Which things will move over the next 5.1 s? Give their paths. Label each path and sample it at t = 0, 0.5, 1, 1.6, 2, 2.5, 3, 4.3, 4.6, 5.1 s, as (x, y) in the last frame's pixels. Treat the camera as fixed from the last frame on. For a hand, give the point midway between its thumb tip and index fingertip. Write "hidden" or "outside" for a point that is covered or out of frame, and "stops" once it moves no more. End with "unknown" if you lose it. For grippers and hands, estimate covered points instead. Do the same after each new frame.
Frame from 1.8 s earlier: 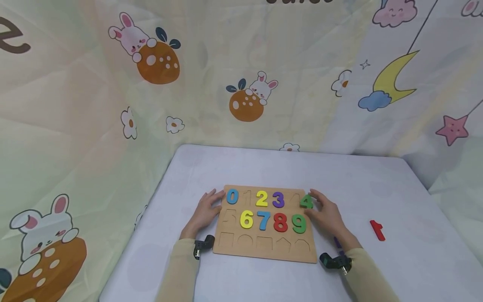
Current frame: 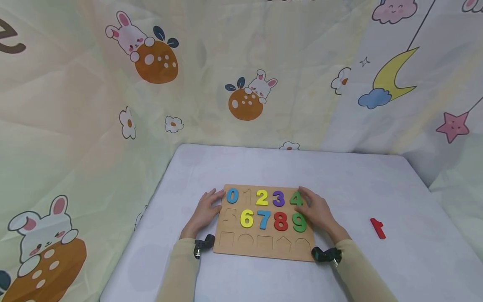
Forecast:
red number 1 piece: (378, 228) (378, 228) (378, 228) (378, 228) (378, 228) (378, 227) (378, 228) (374, 223) (369, 220) (331, 204)
right hand: (300, 198) (302, 198) (321, 198) (363, 204) (387, 217) (380, 227) (383, 229) (379, 224) (373, 219) (334, 204)

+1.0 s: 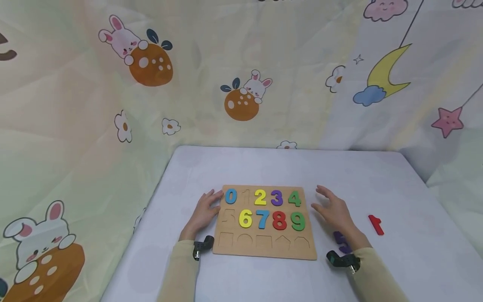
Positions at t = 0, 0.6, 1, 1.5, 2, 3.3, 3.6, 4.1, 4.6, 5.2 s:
red number 1 piece: (376, 224) (376, 224) (376, 224) (376, 224) (375, 225) (371, 220) (367, 217) (328, 202) (321, 207) (321, 205)
right hand: (319, 196) (360, 202) (385, 214) (378, 224) (381, 226) (376, 221) (371, 216) (331, 202) (325, 207) (322, 205)

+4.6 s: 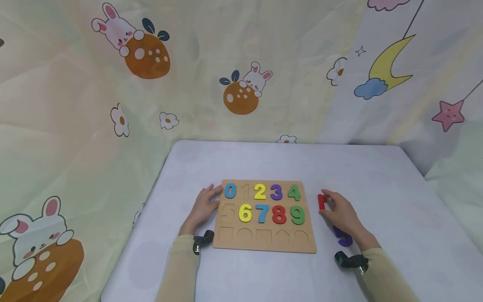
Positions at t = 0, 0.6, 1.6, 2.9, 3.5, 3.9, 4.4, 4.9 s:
red number 1 piece: (321, 201) (321, 200) (333, 204) (302, 192) (280, 191) (272, 191) (264, 191) (253, 193)
right hand: (325, 202) (322, 200) (338, 204) (304, 192) (280, 190) (273, 191) (265, 190) (254, 192)

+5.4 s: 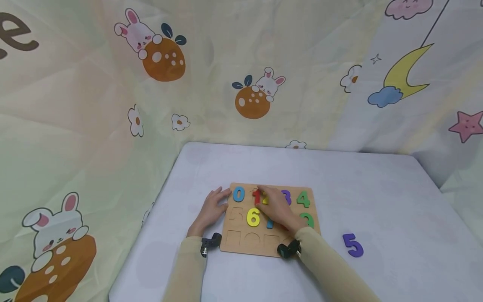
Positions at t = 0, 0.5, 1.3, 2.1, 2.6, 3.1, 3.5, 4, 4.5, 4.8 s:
right hand: (258, 195) (257, 194) (264, 194) (303, 200) (329, 209) (348, 219) (354, 227) (355, 242) (354, 245) (353, 247)

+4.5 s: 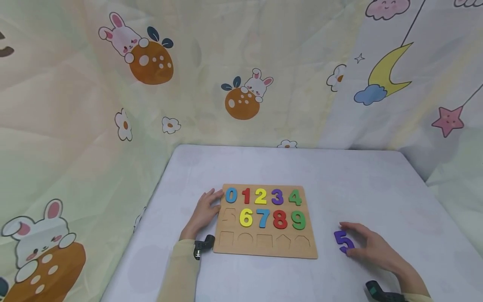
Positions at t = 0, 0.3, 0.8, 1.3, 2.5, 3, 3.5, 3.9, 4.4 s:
purple number 5 piece: (344, 242) (343, 240) (339, 236) (336, 229) (301, 209) (285, 206) (269, 206) (260, 210) (242, 213)
right hand: (344, 241) (343, 242) (341, 236) (340, 229) (303, 208) (286, 205) (270, 206) (259, 209) (241, 211)

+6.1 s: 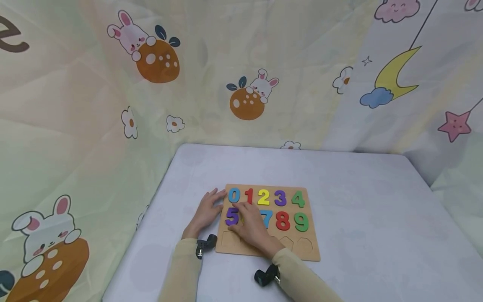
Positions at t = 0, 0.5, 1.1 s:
right hand: (231, 215) (231, 215) (242, 213)

